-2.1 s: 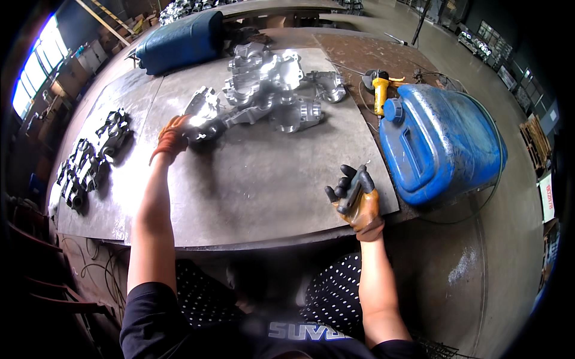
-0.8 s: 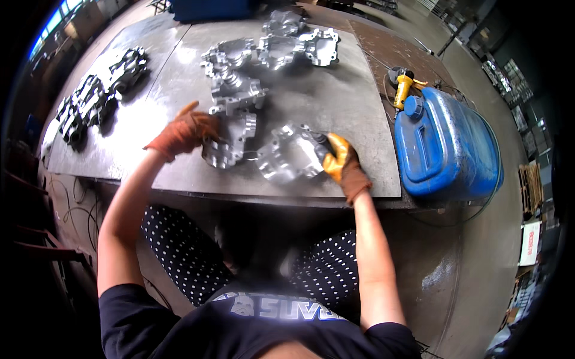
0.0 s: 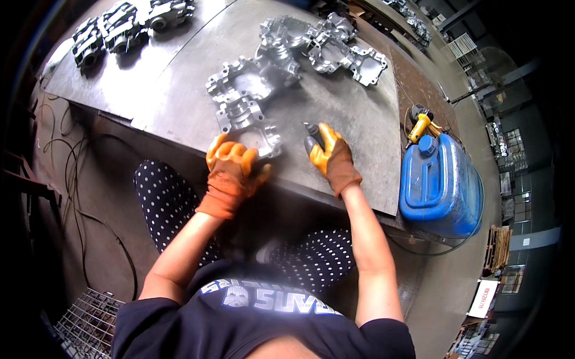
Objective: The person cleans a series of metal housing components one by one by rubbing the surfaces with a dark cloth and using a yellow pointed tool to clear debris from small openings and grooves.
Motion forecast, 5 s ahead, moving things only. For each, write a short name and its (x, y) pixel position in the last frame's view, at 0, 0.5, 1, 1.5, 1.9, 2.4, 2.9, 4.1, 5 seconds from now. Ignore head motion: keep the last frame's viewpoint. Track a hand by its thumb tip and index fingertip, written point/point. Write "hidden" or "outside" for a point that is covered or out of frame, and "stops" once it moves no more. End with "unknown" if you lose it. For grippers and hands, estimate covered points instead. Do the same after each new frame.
dark-handled pointed deburring tool: (315, 136) hidden hidden hidden hidden hidden (286, 172) (331, 163) (339, 168)
silver cast metal housing: (250, 130) (248, 140) (249, 139) (248, 138) (241, 138) (237, 138) (242, 136) (292, 142) (297, 140)
left hand: (264, 168)/(255, 157) (248, 174)/(243, 165) (251, 176)/(247, 164) (253, 175)/(244, 167) (227, 180)/(231, 166) (224, 183)/(226, 165) (226, 178)/(231, 163) (284, 178)/(283, 159) (307, 174)/(303, 154)
right hand: (310, 140)/(313, 130) (290, 151)/(292, 147) (292, 154)/(296, 150) (299, 157)/(298, 145) (290, 160)/(291, 159) (290, 163)/(283, 161) (295, 177)/(285, 164) (333, 164)/(341, 156) (341, 173)/(346, 165)

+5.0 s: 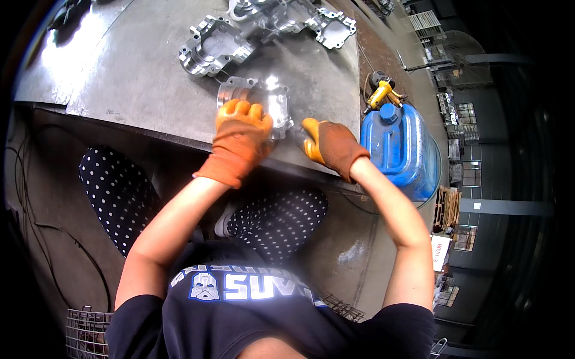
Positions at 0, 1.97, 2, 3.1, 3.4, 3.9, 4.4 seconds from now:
dark-handled pointed deburring tool: (303, 136) hidden hidden (293, 138) (300, 148) (316, 106) (300, 117)
silver cast metal housing: (256, 106) (273, 104) (272, 104) (256, 107) (276, 103) (278, 81) (260, 81)
silver cast metal housing: (214, 48) (214, 48) (214, 48) (214, 48) (214, 48) (233, 121) (250, 138)
left hand: (268, 143)/(264, 122) (277, 152)/(275, 129) (275, 153)/(274, 129) (249, 149)/(251, 120) (265, 108)/(290, 71) (243, 119)/(255, 84) (267, 129)/(266, 101)
right hand: (306, 141)/(309, 132) (312, 136)/(313, 135) (314, 139)/(313, 137) (284, 139)/(278, 128) (288, 149)/(293, 128) (308, 114)/(315, 101) (302, 119)/(307, 113)

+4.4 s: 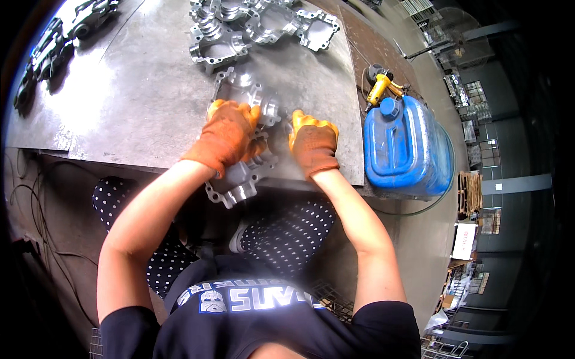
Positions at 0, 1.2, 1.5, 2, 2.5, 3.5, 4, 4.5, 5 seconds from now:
dark-handled pointed deburring tool: (293, 127) hidden hidden hidden (275, 145) (267, 147) hidden hidden hidden
silver cast metal housing: (237, 171) (237, 171) (237, 171) (237, 171) (237, 171) (217, 138) (214, 137) (214, 136) (216, 132)
left hand: (258, 147)/(252, 118) (261, 149)/(255, 122) (254, 152)/(253, 119) (236, 152)/(246, 123) (226, 152)/(243, 122) (233, 178)/(221, 151) (213, 167)/(209, 154) (230, 164)/(217, 157) (232, 165)/(219, 158)
right hand: (295, 130)/(299, 122) (296, 125)/(296, 119) (293, 133)/(294, 126) (286, 147)/(284, 145) (286, 153)/(275, 146) (270, 148)/(270, 135) (271, 149)/(273, 142) stops

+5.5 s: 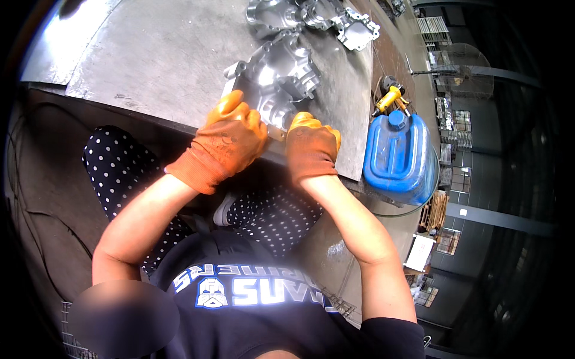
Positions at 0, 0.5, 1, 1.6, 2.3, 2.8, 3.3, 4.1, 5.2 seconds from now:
dark-handled pointed deburring tool: hidden hidden hidden hidden (274, 144) (294, 113) (342, 133) (321, 130) hidden
silver cast metal housing: (286, 66) (286, 66) (286, 66) (286, 66) (286, 66) (286, 66) (321, 67) (239, 57) (239, 57)
silver cast metal housing: (259, 101) (260, 100) (252, 98) (248, 98) (248, 100) (251, 92) (300, 122) (294, 110) (279, 107)
left hand: (257, 144)/(249, 132) (249, 146)/(246, 128) (222, 133)/(227, 111) (208, 132)/(223, 108) (216, 133)/(225, 111) (230, 132)/(232, 111) (299, 97)/(325, 68) (292, 122)/(296, 92) (288, 150)/(283, 135)
right hand: (301, 134)/(308, 124) (299, 143)/(298, 140) (280, 153)/(276, 140) (272, 151)/(274, 144) (284, 157)/(277, 142) (298, 122)/(297, 110) (341, 135)/(342, 129) (320, 126)/(327, 121) (318, 131)/(321, 128)

